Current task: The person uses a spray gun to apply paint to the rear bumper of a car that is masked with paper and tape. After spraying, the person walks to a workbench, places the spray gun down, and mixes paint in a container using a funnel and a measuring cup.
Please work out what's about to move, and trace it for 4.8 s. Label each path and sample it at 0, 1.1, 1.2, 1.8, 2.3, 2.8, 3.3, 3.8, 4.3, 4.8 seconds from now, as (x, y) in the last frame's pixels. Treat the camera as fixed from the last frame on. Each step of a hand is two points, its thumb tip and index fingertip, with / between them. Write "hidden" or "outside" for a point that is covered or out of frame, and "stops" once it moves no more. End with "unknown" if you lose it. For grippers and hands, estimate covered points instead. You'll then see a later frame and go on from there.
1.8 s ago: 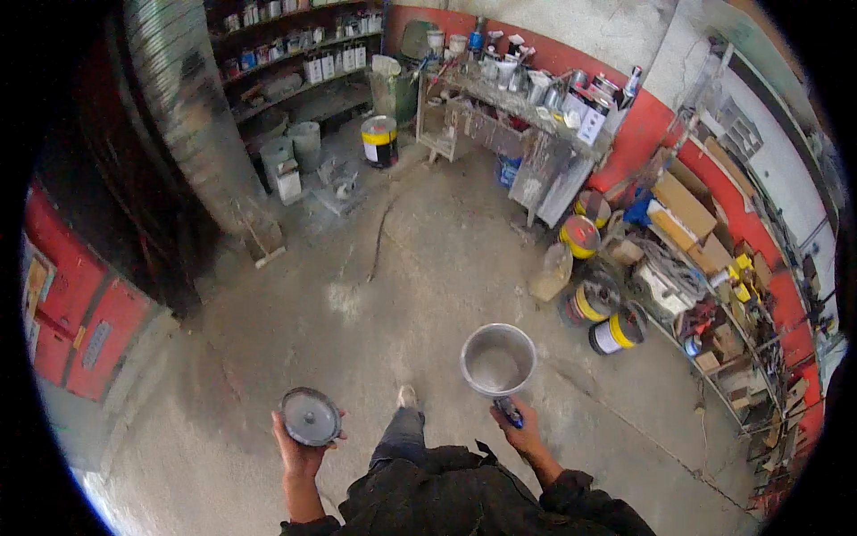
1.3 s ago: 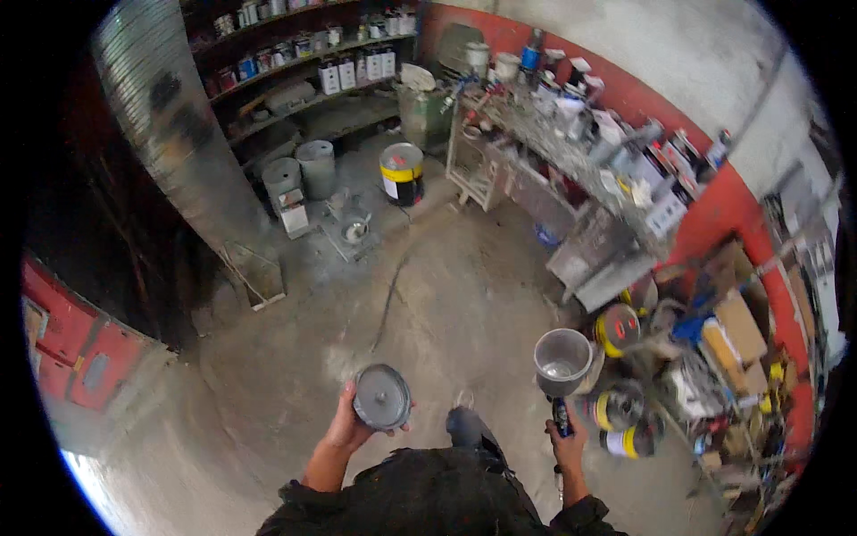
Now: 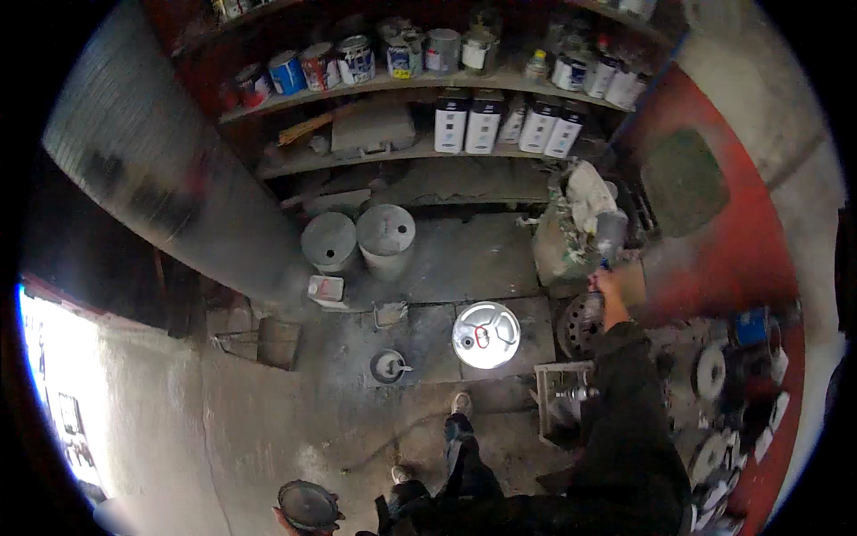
blue spray gun with grey cup: (607, 255) (588, 217) (590, 218) (534, 436) outside outside outside outside outside outside
round grey cup lid: (308, 505) (317, 506) (314, 506) (332, 484) (566, 534) (642, 530) stops
left hand: (280, 520)/(310, 498) (280, 521)/(314, 497) (279, 521)/(312, 498) (288, 451)/(330, 446) (535, 501)/(532, 501) (624, 512)/(621, 511) (592, 516)/(591, 511) (584, 520)/(582, 518) (583, 524)/(582, 521) outside
right hand: (575, 268)/(578, 270) (572, 214)/(569, 223) (567, 216)/(564, 227) (508, 463)/(523, 456) outside outside outside outside outside outside

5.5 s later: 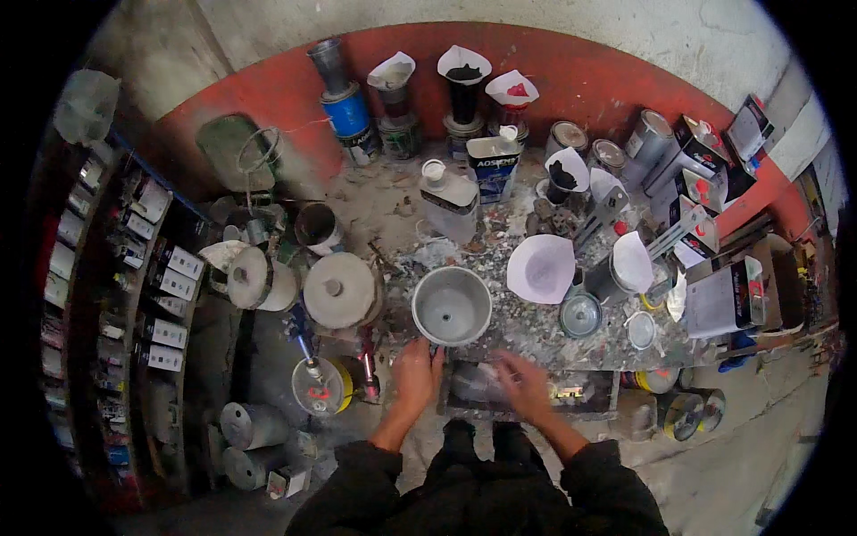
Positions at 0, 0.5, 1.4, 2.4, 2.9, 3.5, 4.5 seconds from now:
blue spray gun with grey cup: (449, 314) (451, 289) (437, 332) (446, 312) stops
white paper strainer funnel: (541, 268) (541, 268) (451, 264) (457, 268) stops
clear plastic measuring cup: hidden hidden hidden hidden hidden (535, 393) (546, 418)
left hand: (439, 352)/(430, 344) (445, 330)/(436, 326) (443, 346)/(427, 327) (511, 408)/(504, 401) (541, 398)/(538, 379) (524, 392)/(525, 383) (530, 445)/(520, 410)
right hand: (496, 372)/(498, 351) (557, 311)/(556, 293) (505, 326)/(500, 290) (617, 455)/(617, 464) (626, 459)/(625, 464) (590, 434)/(592, 426) (591, 413)/(586, 418)

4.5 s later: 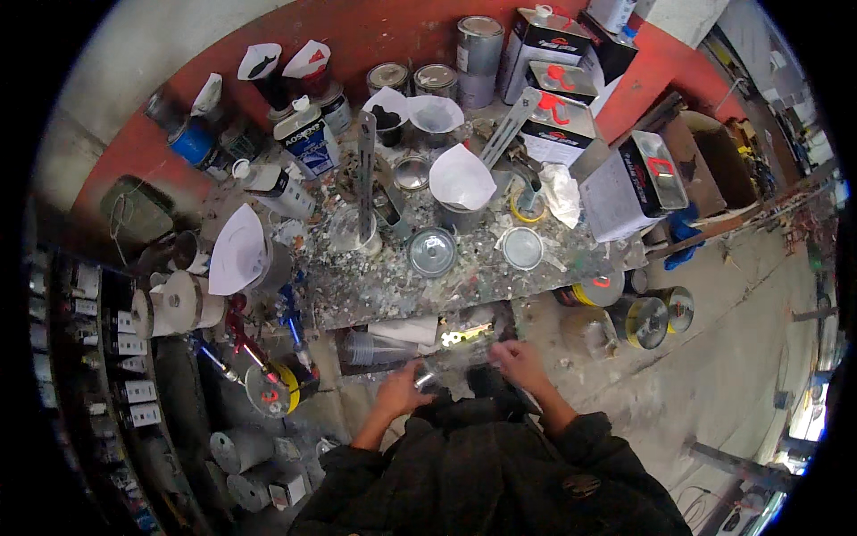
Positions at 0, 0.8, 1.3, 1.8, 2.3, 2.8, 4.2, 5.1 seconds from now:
clear plastic measuring cup: (442, 367) (408, 393) (459, 353) (489, 335) (494, 320) (511, 321) (508, 347) (507, 341)
large capless metal can with red handle: (633, 186) (633, 186) (628, 174) (603, 130) (593, 131) (609, 125) stops
small metal can with red cap: (611, 12) (611, 12) (611, 12) (611, 12) (611, 12) outside outside outside
left hand: (435, 398)/(417, 365) (422, 400)/(410, 385) (468, 359)/(452, 346) (499, 343)/(481, 334) (501, 323)/(479, 313) (526, 314)/(493, 314) (522, 342)/(502, 344) (517, 341)/(490, 335)
right hand: (489, 352)/(490, 358) (576, 303)/(591, 291) (599, 227)/(634, 212) (586, 184)/(607, 165) (607, 174)/(604, 155) outside outside (595, 32)/(596, 31)

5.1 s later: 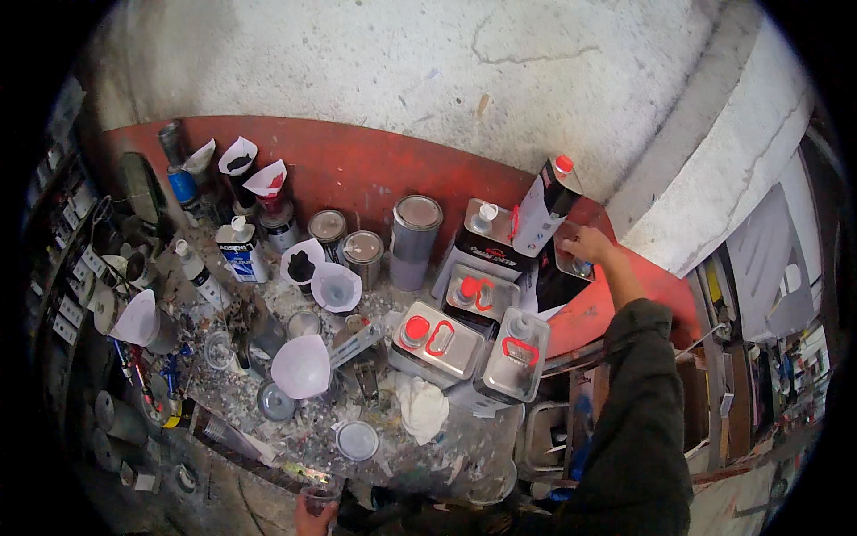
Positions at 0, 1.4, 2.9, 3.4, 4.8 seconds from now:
clear plastic measuring cup: (320, 497) (311, 504) (329, 512) (355, 514) (338, 518)
large black and white metal can: (562, 272) (575, 403) (519, 431) (517, 429) (525, 427)
blue screw cap: hidden (616, 408) hidden (553, 456) (537, 328)
left hand: (326, 502)/(311, 484) (324, 516)/(308, 496) (336, 533)/(329, 500) (365, 535)/(356, 501) (355, 533)/(333, 505)
right hand: (563, 243)/(570, 239) (611, 353)/(619, 375) (562, 455)/(552, 440) (555, 459)/(560, 436) (548, 327)/(545, 316)

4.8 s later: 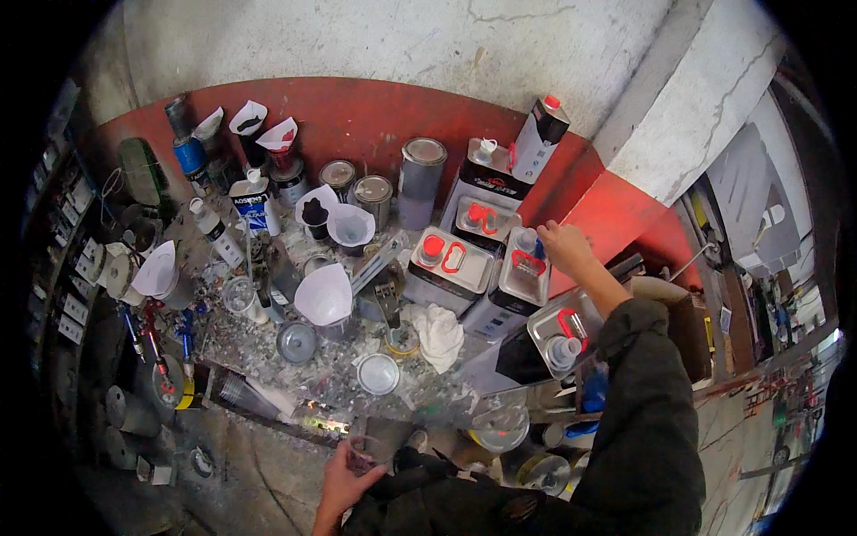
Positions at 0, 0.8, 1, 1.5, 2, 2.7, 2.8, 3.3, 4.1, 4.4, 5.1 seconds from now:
clear plastic measuring cup: (366, 456) (386, 448) (385, 454) (394, 455) (381, 462) (387, 449) (385, 449) (362, 452) (345, 454) stops
large black and white metal can: (538, 346) (532, 340) (531, 342) (541, 348) (551, 359) (472, 398) (468, 399) (452, 407) stops
left hand: (383, 469)/(359, 443) (396, 469)/(381, 437) (396, 472)/(382, 439) (401, 471)/(385, 442) (392, 483)/(371, 443) (392, 473)/(379, 429) (390, 473)/(377, 429) (372, 471)/(353, 432) (357, 469)/(335, 437) (354, 469)/(332, 438) unknown
right hand: (550, 248)/(547, 237) (561, 323)/(565, 329) (564, 317)/(574, 319) (590, 309)/(587, 325) (591, 324)/(585, 337) (461, 399)/(456, 406) (454, 403)/(450, 410) (394, 425)/(394, 421) (359, 434)/(362, 428) (355, 433)/(358, 429) (362, 431)/(364, 427)

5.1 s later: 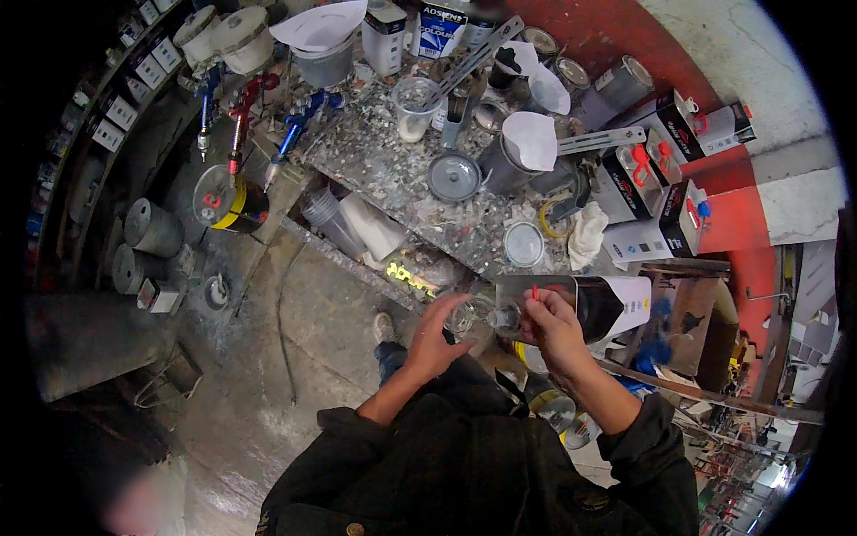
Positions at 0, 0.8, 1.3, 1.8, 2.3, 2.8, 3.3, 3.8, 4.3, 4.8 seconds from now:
clear plastic measuring cup: (462, 320) (466, 320) (465, 319) (464, 317) (464, 317) (465, 316) (466, 314) (521, 314) (550, 269) (265, 53)
large black and white metal can: (576, 307) (573, 306) (572, 307) (572, 306) (572, 306) (572, 305) (572, 303) (602, 306) (670, 309) (675, 303)
right hand: (527, 300)/(523, 296) (523, 299)/(521, 294) (521, 296)/(518, 296) (521, 297)/(517, 294) (520, 295)/(517, 294) (522, 293)/(518, 297) (523, 293)/(518, 297) (622, 288)/(610, 292) (702, 294)/(694, 306) (705, 288)/(697, 297)

